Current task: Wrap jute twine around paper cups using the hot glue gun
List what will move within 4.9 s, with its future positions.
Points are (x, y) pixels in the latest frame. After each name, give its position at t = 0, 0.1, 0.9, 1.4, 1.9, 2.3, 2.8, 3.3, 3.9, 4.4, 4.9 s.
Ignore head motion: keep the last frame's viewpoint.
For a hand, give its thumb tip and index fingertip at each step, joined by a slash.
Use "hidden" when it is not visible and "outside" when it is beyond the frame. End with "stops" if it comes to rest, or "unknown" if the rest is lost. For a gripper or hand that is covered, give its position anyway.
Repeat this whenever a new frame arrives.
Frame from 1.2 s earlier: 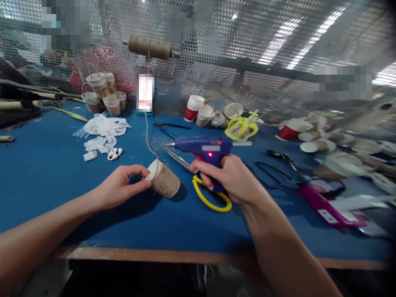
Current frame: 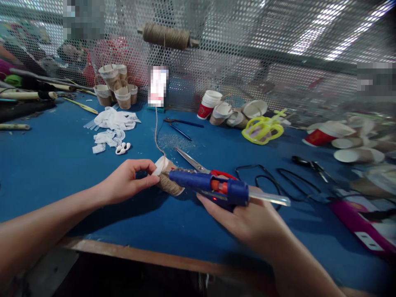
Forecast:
blue hot glue gun: (215, 189) (216, 189) (222, 182) (225, 180) (228, 174) (230, 173) (229, 173) (228, 176) (226, 181) (218, 188) (222, 184)
right hand: (208, 187)/(200, 196) (208, 188)/(201, 196) (210, 185)/(208, 192) (211, 185)/(226, 204) (210, 183)/(231, 204) (209, 183)/(237, 206) (210, 184)/(230, 198) (210, 184)/(233, 200) (208, 188)/(223, 204) (203, 196)/(200, 201) (206, 191)/(206, 195)

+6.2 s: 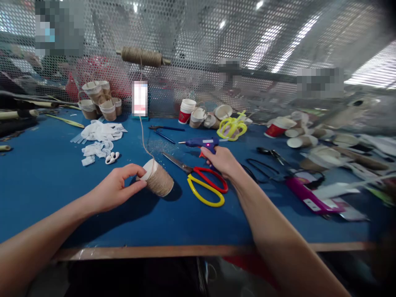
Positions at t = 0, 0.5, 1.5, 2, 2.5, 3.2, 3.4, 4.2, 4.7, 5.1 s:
twine-wrapped paper cup: (158, 178) (160, 184) (164, 192) (165, 192) (159, 189) (161, 189) (161, 187) (158, 183) (158, 184) (157, 188)
blue hot glue gun: (207, 146) (204, 155) stops
strand of jute twine: (143, 140) (143, 140) (164, 138) (159, 139) (157, 138) (158, 139) (157, 136) (154, 134) stops
left hand: (145, 181)/(146, 184) (147, 187)/(149, 190) (150, 190)/(150, 194) (149, 191)/(151, 194) (160, 193)/(155, 192) (158, 192)/(154, 194) (161, 193)/(156, 191) (158, 180)/(152, 186) (160, 184)/(155, 192) (149, 170)/(150, 178)
right hand: (201, 149)/(205, 157) (175, 146)/(172, 159) (169, 163)/(172, 168) (168, 164)/(170, 173) (162, 169)/(164, 174) (163, 167)/(164, 172) (162, 168)/(164, 172) (157, 174)/(159, 178) (158, 180)/(159, 182) (161, 173)/(162, 178)

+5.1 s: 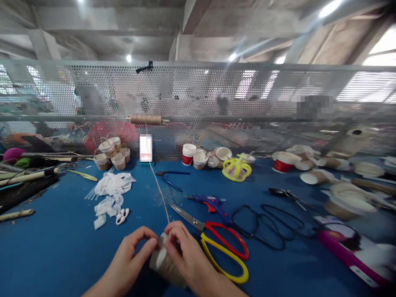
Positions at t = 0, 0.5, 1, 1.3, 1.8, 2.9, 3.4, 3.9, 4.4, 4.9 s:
twine-wrapped paper cup: (166, 262) (170, 247) (172, 257) (170, 257) (170, 246) (171, 253) (175, 265) (170, 248) (165, 238) (163, 229)
blue hot glue gun: (212, 203) (212, 203) (212, 203) (212, 203) (212, 203) (212, 203) (212, 203) (210, 204) (199, 190) (198, 225)
strand of jute twine: (160, 190) (161, 188) (162, 191) (162, 192) (160, 192) (156, 197) (148, 190) stops
left hand: (156, 239)/(158, 246) (157, 243)/(150, 253) (151, 231)/(146, 241) (146, 225)/(145, 240) (169, 252)/(166, 252) (167, 257)/(165, 262) (169, 262)/(164, 270) (165, 252)/(165, 253) (161, 240)/(162, 241) (157, 233)/(158, 236)
right hand: (168, 240)/(170, 246) (172, 222)/(172, 226) (172, 229)/(171, 232) (172, 229)/(171, 232) (168, 225)/(171, 229) (178, 220)/(174, 226) (171, 215)/(169, 218) (211, 211)/(217, 215) (198, 202)/(201, 205) (187, 233)/(189, 237)

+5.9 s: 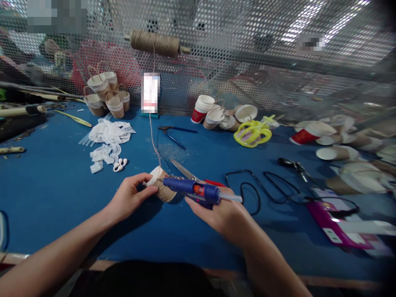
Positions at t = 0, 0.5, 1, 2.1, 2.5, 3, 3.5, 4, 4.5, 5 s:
blue hot glue gun: (196, 191) (200, 186) (202, 185) (200, 189) (194, 194) (202, 183) (201, 181) (201, 181) (201, 185) (196, 192)
right hand: (189, 195)/(193, 199) (196, 191)/(193, 199) (203, 194)/(192, 196) (204, 197)/(189, 199) (190, 200)/(191, 205) (193, 189)/(194, 194) (193, 188)/(197, 194) (193, 187)/(198, 195) (194, 191)/(191, 196) (191, 199)/(190, 201)

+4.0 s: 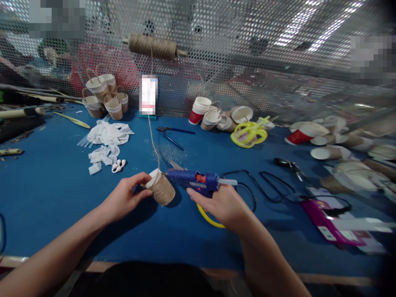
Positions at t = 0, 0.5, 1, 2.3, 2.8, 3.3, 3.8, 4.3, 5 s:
twine-wrapped paper cup: (161, 188) (161, 188) (160, 188) (161, 188) (161, 188) (161, 188) (163, 192) (167, 198) (169, 199)
blue hot glue gun: (197, 181) (198, 185) (193, 191) (196, 174) (211, 157) (211, 167) stops
strand of jute twine: (153, 144) (153, 144) (153, 144) (153, 144) (153, 144) (153, 144) (168, 134) (170, 136) (168, 139)
left hand: (151, 190)/(153, 188) (152, 190)/(154, 187) (152, 190)/(155, 186) (151, 190)/(153, 187) (151, 190)/(152, 189) (152, 191)/(153, 189) (155, 194)/(153, 196) (156, 201)/(156, 200) (156, 203)/(154, 203)
right hand: (191, 187)/(195, 195) (192, 191)/(189, 196) (188, 199)/(188, 200) (188, 182)/(193, 190) (206, 159)/(207, 168) (169, 162)/(163, 169) (170, 167)/(172, 168) (172, 172)/(174, 174) (171, 172)/(171, 178)

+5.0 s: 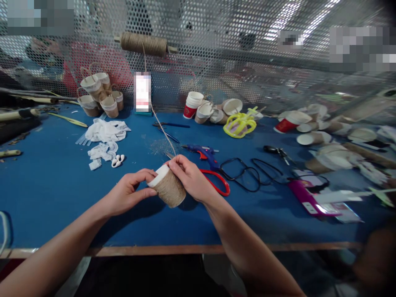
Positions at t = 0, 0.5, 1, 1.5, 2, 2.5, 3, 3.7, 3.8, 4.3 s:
twine-wrapped paper cup: (168, 186) (162, 186) (163, 185) (163, 185) (163, 184) (165, 179) stops
blue hot glue gun: (206, 153) (206, 153) (206, 153) (206, 153) (206, 153) (204, 153) (212, 140) (198, 161) (197, 163) (192, 170)
strand of jute twine: (164, 132) (161, 133) (163, 130) (162, 131) (158, 132) (153, 136) stops
left hand: (156, 190)/(155, 191) (160, 187)/(158, 185) (159, 187)/(155, 190) (160, 188)/(157, 188) (156, 183)/(155, 189) (156, 180)/(152, 186) (155, 180)/(154, 183) stops
right hand: (169, 161)/(169, 168) (163, 168)/(165, 171) (166, 167)/(168, 171) (164, 168)/(166, 171) (160, 172)/(163, 174) (206, 158)/(212, 158) (200, 155)/(203, 158) (189, 174)/(188, 174) (188, 176)/(190, 177) (185, 181)/(194, 189)

